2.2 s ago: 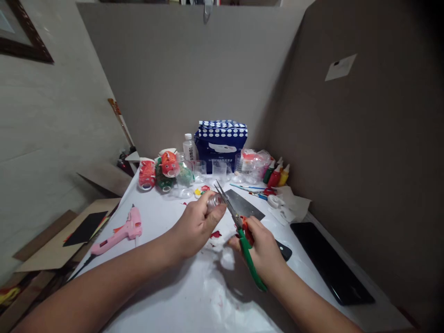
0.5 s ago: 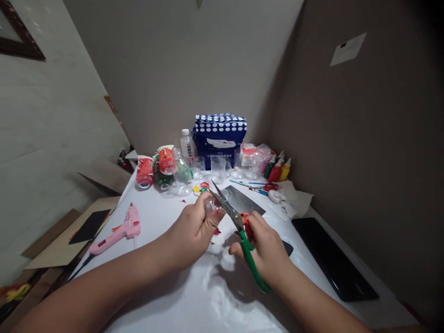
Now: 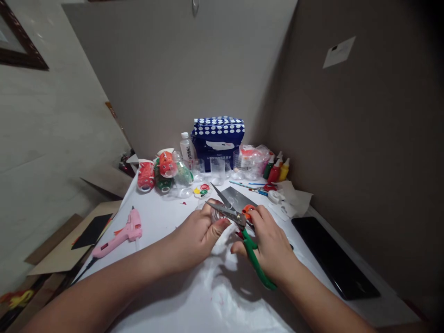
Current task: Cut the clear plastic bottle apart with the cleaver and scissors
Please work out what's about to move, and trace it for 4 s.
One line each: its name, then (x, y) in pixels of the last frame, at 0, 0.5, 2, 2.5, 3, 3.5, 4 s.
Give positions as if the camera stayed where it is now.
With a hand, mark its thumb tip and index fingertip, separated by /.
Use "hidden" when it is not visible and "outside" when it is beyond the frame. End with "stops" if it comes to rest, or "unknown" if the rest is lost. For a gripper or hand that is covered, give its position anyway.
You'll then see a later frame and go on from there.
scissors with green and red handles: (245, 229) (248, 229) (249, 232) (256, 219) (247, 220) (255, 219) (245, 227)
clear plastic bottle neck: (216, 216) (212, 213) (217, 214) (210, 202) (236, 228) (239, 228) (235, 227)
left hand: (229, 216)/(220, 236) (227, 213)/(207, 241) (226, 218)/(214, 235) (215, 200)/(217, 211) (236, 216)/(230, 242) (240, 227)/(224, 243) (241, 233)/(231, 244)
right hand: (229, 241)/(242, 222) (233, 241)/(248, 230) (232, 241)/(252, 234) (240, 223)/(250, 232) (231, 239)/(232, 214) (233, 237)/(234, 222) (230, 240)/(239, 231)

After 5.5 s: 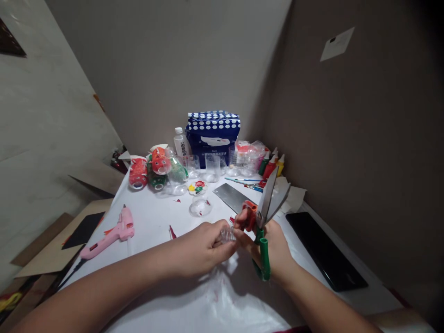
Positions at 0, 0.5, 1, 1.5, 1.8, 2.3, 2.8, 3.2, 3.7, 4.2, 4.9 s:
scissors with green and red handles: (261, 227) (249, 224) (243, 224) (241, 227) (241, 229) (242, 231) (245, 233) (238, 233) (237, 233) (240, 229) (243, 233)
clear plastic bottle neck: (228, 235) (220, 217) (209, 203) (209, 208) (208, 209) (210, 212) (209, 220) (206, 214) (205, 213) (212, 214) (208, 219)
left hand: (238, 241)/(229, 245) (228, 223)/(222, 229) (214, 208)/(217, 208) (216, 214)/(220, 211) (221, 215)/(219, 215) (221, 218)/(220, 215) (219, 227)/(222, 231) (219, 223)/(216, 209) (216, 219)/(213, 214) (221, 220)/(223, 225) (217, 228)/(223, 227)
right hand: (235, 228)/(240, 223) (232, 230)/(236, 221) (227, 233)/(239, 220) (225, 236)/(240, 222) (225, 235)/(240, 226) (227, 236)/(243, 232) (232, 239)/(245, 235) (220, 244)/(240, 238) (220, 249)/(236, 234) (222, 244)/(237, 220) (228, 247)/(244, 237)

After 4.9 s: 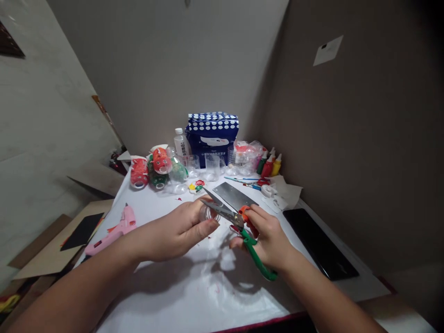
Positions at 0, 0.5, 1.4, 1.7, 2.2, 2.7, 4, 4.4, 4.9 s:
scissors with green and red handles: (243, 227) (231, 225) (240, 225) (242, 228) (232, 226) (236, 229) (237, 224) (240, 224) (244, 225)
clear plastic bottle neck: (210, 213) (209, 200) (213, 213) (210, 215) (206, 204) (212, 221) (207, 203) (218, 217) (211, 208)
left hand: (218, 220)/(224, 220) (218, 205)/(212, 196) (223, 220)/(214, 227) (221, 223)/(224, 221) (217, 208)/(212, 203) (224, 230)/(221, 224) (215, 209)/(215, 205) (226, 222)/(222, 227) (216, 212)/(217, 217)
right hand: (228, 240)/(244, 230) (220, 235)/(230, 235) (225, 238)/(239, 225) (228, 239)/(241, 226) (219, 236)/(233, 234) (215, 252)/(228, 219) (222, 235)/(237, 225) (224, 235)/(237, 214) (228, 237)/(245, 230)

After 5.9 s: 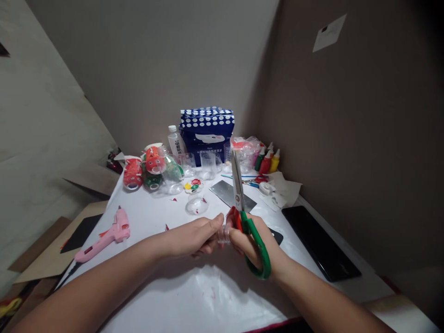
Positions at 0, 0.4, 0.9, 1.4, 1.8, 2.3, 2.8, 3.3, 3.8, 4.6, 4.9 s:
scissors with green and red handles: (242, 216) (236, 217) (253, 200) (249, 211) (252, 208) stops
clear plastic bottle neck: (224, 235) (218, 239) (204, 205) (205, 205) (224, 212) (225, 210) (215, 216) (218, 214) (217, 231) (221, 225) (225, 219)
clear plastic bottle dome piece: (196, 205) (196, 205) (196, 205) (196, 205) (196, 205) (199, 203) (209, 214) (213, 210) (219, 222) (218, 221) (223, 217)
left hand: (225, 215)/(218, 250) (223, 236)/(213, 248) (206, 199)/(203, 219) (210, 194)/(208, 213) (200, 185)/(201, 203) (207, 207)/(195, 189) (219, 228)/(208, 208) (225, 232)/(220, 205) (222, 248)/(224, 209) (228, 237)/(224, 200) (223, 213)/(219, 246)
right hand: (227, 231)/(232, 237) (219, 236)/(228, 235) (259, 210)/(254, 200) (233, 208)/(233, 198) (228, 210)/(225, 218) (231, 210)/(225, 211) (222, 232)/(213, 218) (221, 220)/(214, 214) (221, 240)/(210, 237) (228, 228)/(218, 231) (234, 221)/(222, 222)

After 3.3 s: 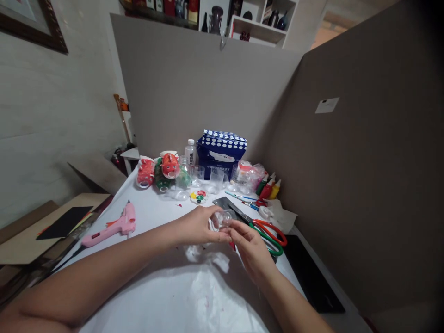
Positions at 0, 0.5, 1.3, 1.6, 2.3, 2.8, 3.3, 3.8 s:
clear plastic bottle neck: (226, 223) (226, 236) (230, 232) (233, 228) (224, 233) stops
clear plastic bottle dome piece: (220, 220) (223, 233) (223, 231) (230, 227) (225, 230) (226, 226) (231, 229) (231, 229)
left hand: (230, 240)/(226, 217) (225, 255)/(229, 221) (233, 246)/(230, 214) (232, 223)/(222, 253) (221, 236)/(208, 253) (230, 230)/(210, 251) (220, 234)/(212, 245) (221, 232)/(214, 240)
right hand: (229, 228)/(222, 223) (231, 244)/(219, 241) (237, 235)/(226, 237) (243, 230)/(231, 230) (228, 238)/(223, 234) (234, 239)/(226, 239) (223, 241)/(225, 230) (226, 240)/(226, 225)

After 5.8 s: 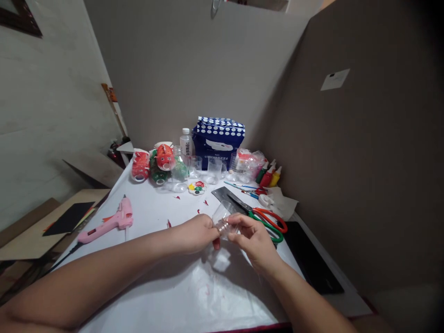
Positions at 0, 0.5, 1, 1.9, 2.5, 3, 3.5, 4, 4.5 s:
clear plastic bottle neck: (223, 227) (231, 226) (230, 225) (229, 219) (218, 213) stops
clear plastic bottle dome piece: (225, 221) (229, 219) (231, 224) (229, 220) (218, 213) (216, 215) stops
left hand: (220, 234)/(216, 248) (233, 228)/(219, 244) (236, 221)/(219, 224) (231, 206)/(222, 221) (218, 193)/(215, 213) (219, 193)/(218, 207) (216, 195)/(220, 204) (218, 194)/(223, 201) (215, 192)/(221, 199)
right hand: (226, 234)/(226, 224) (236, 224)/(233, 220) (245, 220)/(238, 225) (240, 215)/(232, 221) (223, 201)/(221, 208) (223, 213)/(213, 207) (226, 217)/(218, 218) (230, 212)/(220, 217) (229, 211)/(221, 215)

